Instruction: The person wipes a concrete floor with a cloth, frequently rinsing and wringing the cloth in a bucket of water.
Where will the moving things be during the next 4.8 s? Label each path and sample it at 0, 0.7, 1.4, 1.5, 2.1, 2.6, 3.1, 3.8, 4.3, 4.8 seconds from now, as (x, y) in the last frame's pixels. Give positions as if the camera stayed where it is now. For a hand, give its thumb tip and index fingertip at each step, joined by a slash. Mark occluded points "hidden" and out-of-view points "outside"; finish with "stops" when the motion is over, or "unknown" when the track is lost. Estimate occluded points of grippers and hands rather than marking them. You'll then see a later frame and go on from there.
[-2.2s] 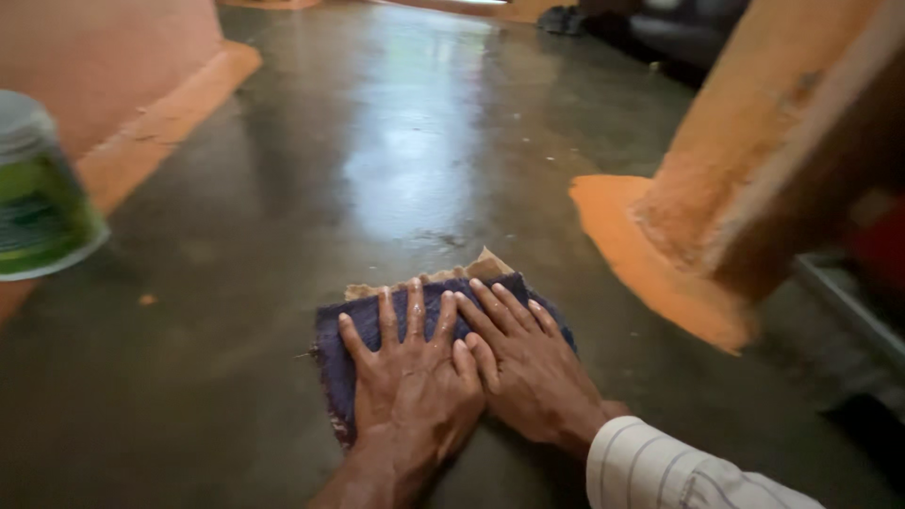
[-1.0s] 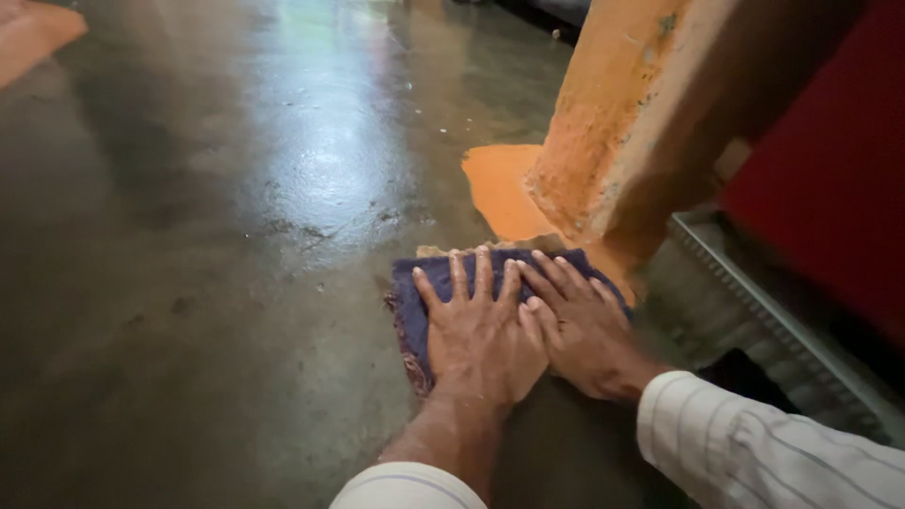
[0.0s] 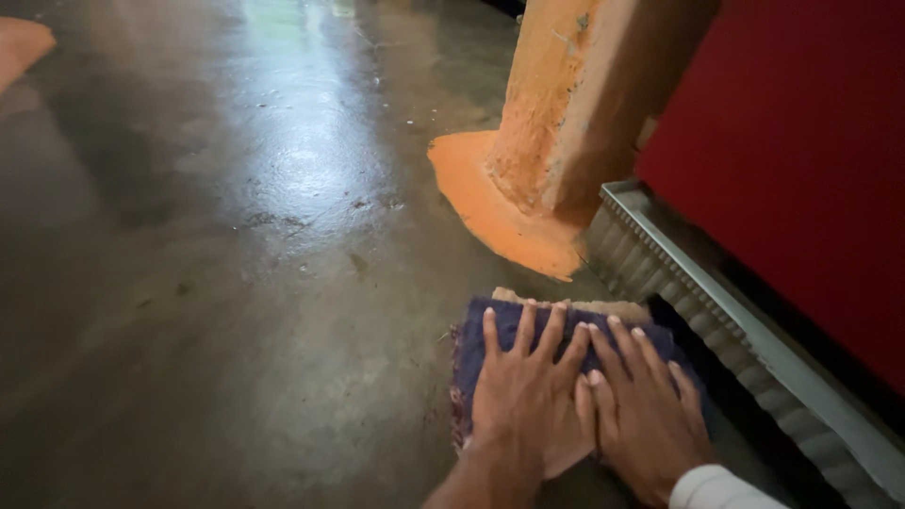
purple and tan cloth: (568, 361) (521, 328) (52, 381) outside (77, 303) (38, 227) outside outside outside outside
left hand: (586, 384)/(581, 320) (515, 348)/(516, 295) (15, 423)/(22, 341) outside (35, 322)/(44, 266) outside/(2, 195) outside outside outside outside
right hand: (598, 380)/(597, 325) (534, 349)/(537, 296) (78, 403)/(91, 328) (15, 441)/(30, 357) (81, 324)/(101, 265) (39, 242)/(62, 198) outside outside outside outside

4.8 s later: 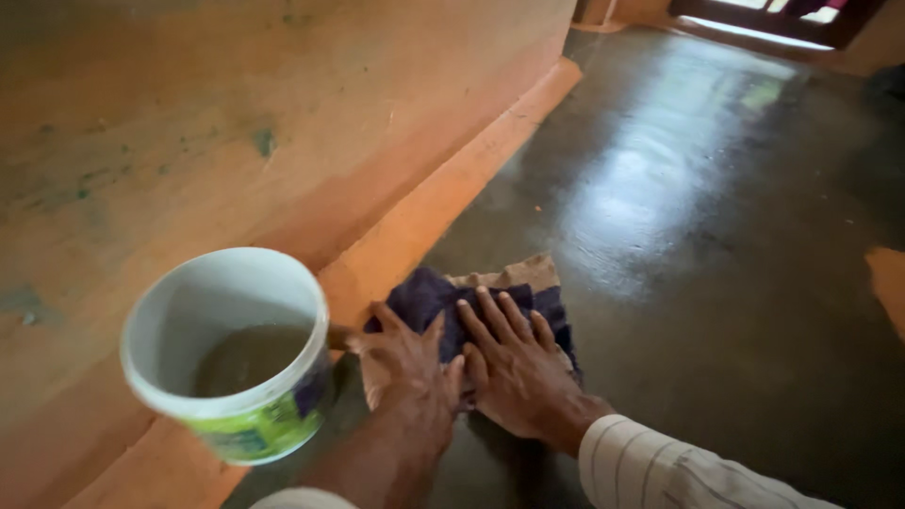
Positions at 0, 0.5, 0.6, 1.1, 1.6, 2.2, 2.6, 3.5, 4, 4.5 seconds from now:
purple and tan cloth: (474, 325) (394, 408) (386, 418) (405, 409) (469, 333) (447, 375) (520, 367) outside (858, 461) outside
white bucket with green label: (233, 356) outside outside outside stops
left hand: (456, 367)/(437, 310) (376, 470)/(355, 387) (361, 508)/(343, 427) (424, 456)/(405, 377) (479, 365)/(475, 304) (451, 431)/(454, 351) (530, 410)/(528, 338) outside outside/(882, 445) outside
right hand: (469, 357)/(468, 304) (397, 456)/(397, 384) (388, 485)/(387, 406) (438, 438)/(430, 371) (488, 356)/(490, 308) (464, 422)/(471, 358) (545, 401)/(546, 348) outside outside/(903, 455) outside

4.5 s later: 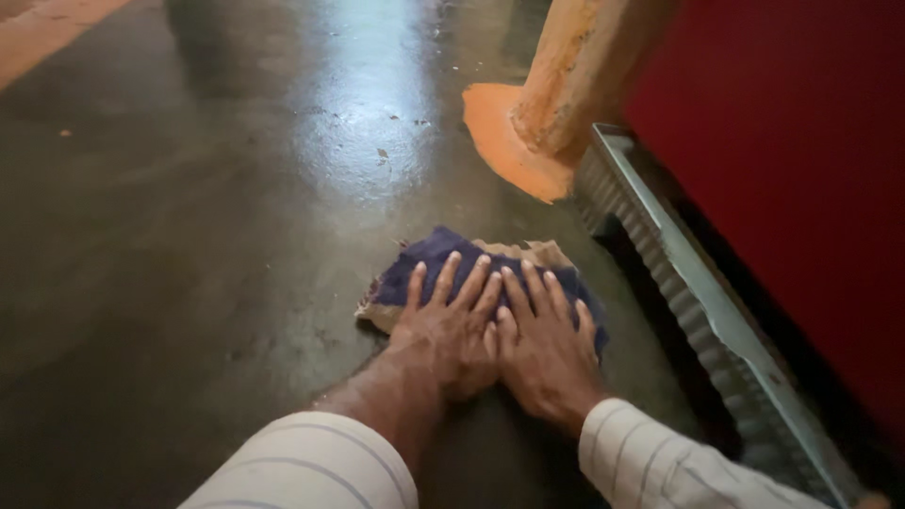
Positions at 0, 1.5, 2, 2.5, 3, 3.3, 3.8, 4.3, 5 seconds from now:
purple and tan cloth: (481, 290) outside outside outside outside outside outside outside outside
left hand: (492, 329)/(491, 270) outside outside outside outside outside outside outside unknown
right hand: (502, 317)/(512, 270) outside outside outside outside outside outside outside outside

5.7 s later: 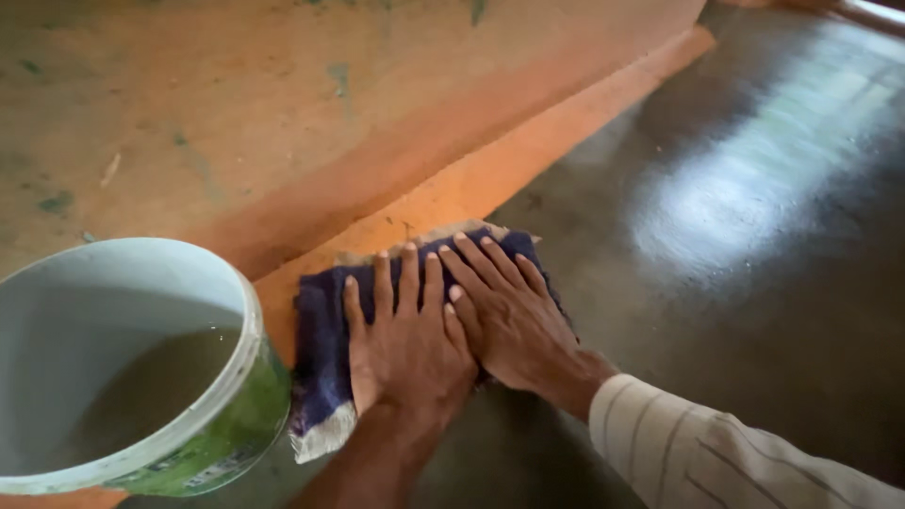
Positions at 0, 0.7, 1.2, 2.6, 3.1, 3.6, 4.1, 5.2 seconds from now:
purple and tan cloth: (417, 314) (364, 400) (350, 389) outside outside outside (382, 464) outside
white bucket with green label: (139, 368) (139, 368) (78, 419) hidden hidden hidden hidden hidden
left hand: (449, 309)/(429, 248) (389, 403)/(351, 327) (369, 383)/(322, 312) outside outside outside outside/(389, 424) outside
right hand: (456, 302)/(449, 251) (403, 392)/(387, 322) (373, 368)/(356, 304) outside outside outside (448, 448)/(422, 378) outside

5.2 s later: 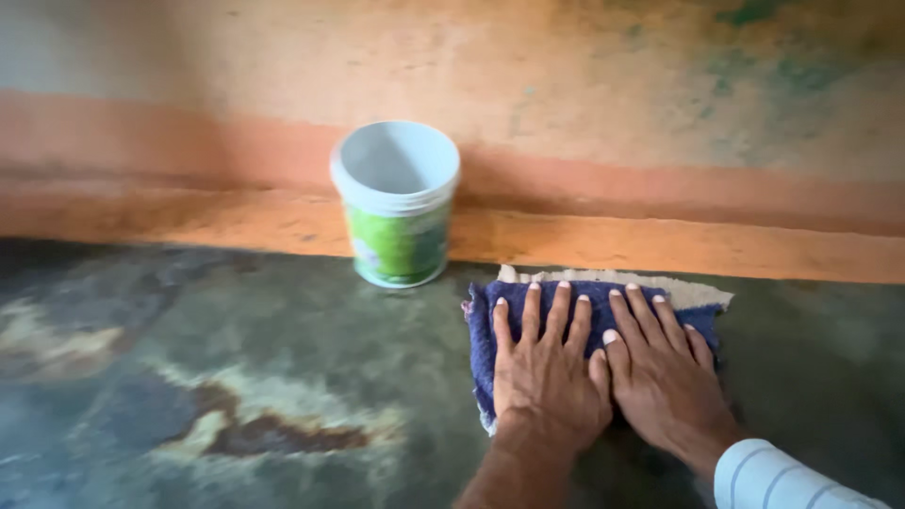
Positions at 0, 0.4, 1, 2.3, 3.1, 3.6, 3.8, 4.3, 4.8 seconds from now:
purple and tan cloth: (591, 336) (411, 375) (297, 360) outside outside outside outside outside outside
left hand: (600, 359)/(580, 301) (411, 411)/(393, 340) (291, 378)/(278, 321) outside outside outside outside unknown
right hand: (612, 352)/(621, 299) (435, 385)/(441, 317) (319, 381)/(315, 316) outside outside outside outside outside outside

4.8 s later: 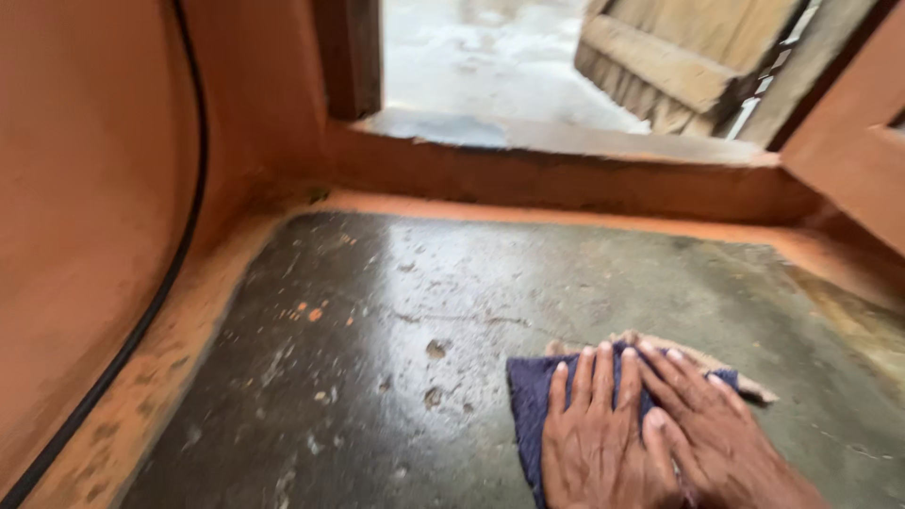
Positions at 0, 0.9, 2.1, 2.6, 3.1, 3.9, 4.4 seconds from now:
purple and tan cloth: (622, 410) (553, 271) (396, 213) (310, 277) (178, 417) (220, 440) (446, 311)
left hand: (657, 428)/(621, 358) (574, 270)/(546, 232) (392, 215)/(376, 188) (315, 286)/(282, 251) (194, 426)/(126, 388) (284, 426)/(208, 375) (490, 300)/(447, 254)
right hand: (661, 428)/(644, 364) (577, 275)/(561, 239) (418, 233)/(410, 201) (342, 289)/(329, 247) (243, 420)/(204, 364) (289, 425)/(238, 377) (493, 307)/(469, 267)

